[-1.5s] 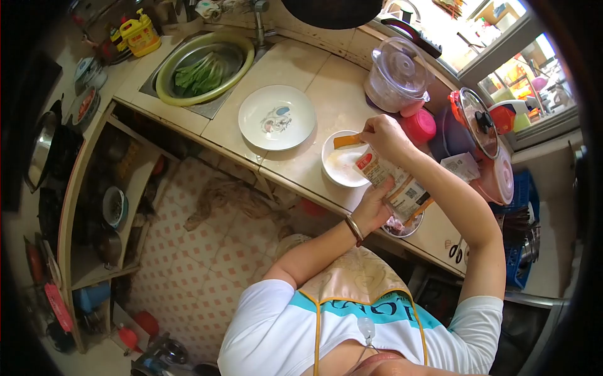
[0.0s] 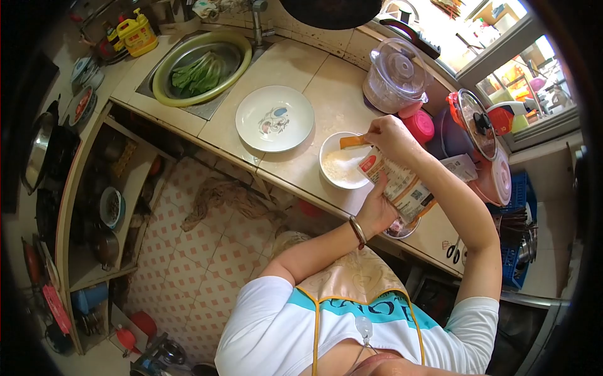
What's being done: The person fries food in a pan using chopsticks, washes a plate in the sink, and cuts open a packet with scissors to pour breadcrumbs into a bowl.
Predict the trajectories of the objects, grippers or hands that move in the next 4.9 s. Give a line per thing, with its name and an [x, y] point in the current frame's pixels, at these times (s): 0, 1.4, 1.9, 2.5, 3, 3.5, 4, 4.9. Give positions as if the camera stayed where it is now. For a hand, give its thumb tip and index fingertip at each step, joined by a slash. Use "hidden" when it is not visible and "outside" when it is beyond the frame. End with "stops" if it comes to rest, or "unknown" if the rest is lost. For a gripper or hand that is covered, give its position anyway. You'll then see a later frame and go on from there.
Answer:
breadcrumb packet: [397, 183] [397, 184] [395, 183] [398, 185] [400, 178] [416, 157] [455, 198] [445, 208]
left hand: [381, 171]/[402, 167] [381, 170]/[401, 165] [379, 169]/[401, 164] [385, 172]/[402, 167] [391, 179]/[399, 170] [401, 167]/[397, 140] [385, 196]/[386, 183] [330, 247]/[330, 235]
right hand: [368, 137]/[374, 139] [368, 140]/[375, 140] [367, 137]/[373, 139] [371, 139]/[377, 140] [409, 135]/[408, 135] [463, 159]/[458, 154] [481, 193]/[479, 192] [479, 202]/[481, 199]

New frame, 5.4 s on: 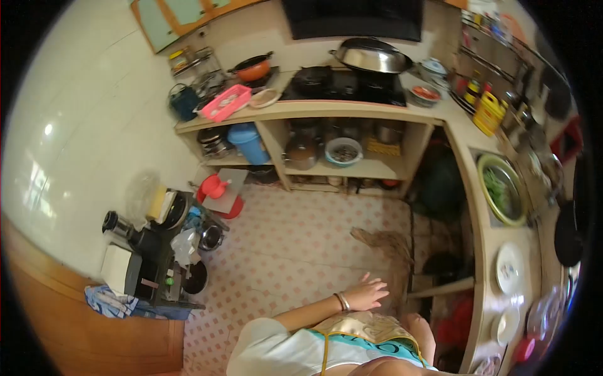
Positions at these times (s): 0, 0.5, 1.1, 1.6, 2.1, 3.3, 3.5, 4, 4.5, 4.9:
white plate with cartoon print: [509, 268] [509, 268] [509, 268] [509, 268] [509, 268] [509, 268] [509, 268] [510, 280] [422, 252] [298, 209]
pair of dark chopsticks: hidden [232, 90] [227, 84] [233, 61] [247, 47] [353, 141] [352, 210] [356, 265] [311, 219] [248, 151]
left hand: [376, 306]/[387, 292] [256, 223]/[251, 218] [212, 161]/[210, 160] [216, 127]/[215, 129] [210, 135]/[209, 136] [322, 151]/[323, 152] [399, 167]/[400, 169] [499, 264]/[501, 260] [431, 301]/[434, 308] [276, 229]/[274, 245]
right hand: [405, 325]/[409, 320] [328, 174]/[327, 158] [239, 98]/[233, 96] [237, 73]/[238, 73] [258, 52]/[259, 53] [356, 168]/[356, 164] [332, 237]/[337, 233] [318, 267]/[326, 266] [296, 229]/[305, 233] [246, 163]/[250, 167]

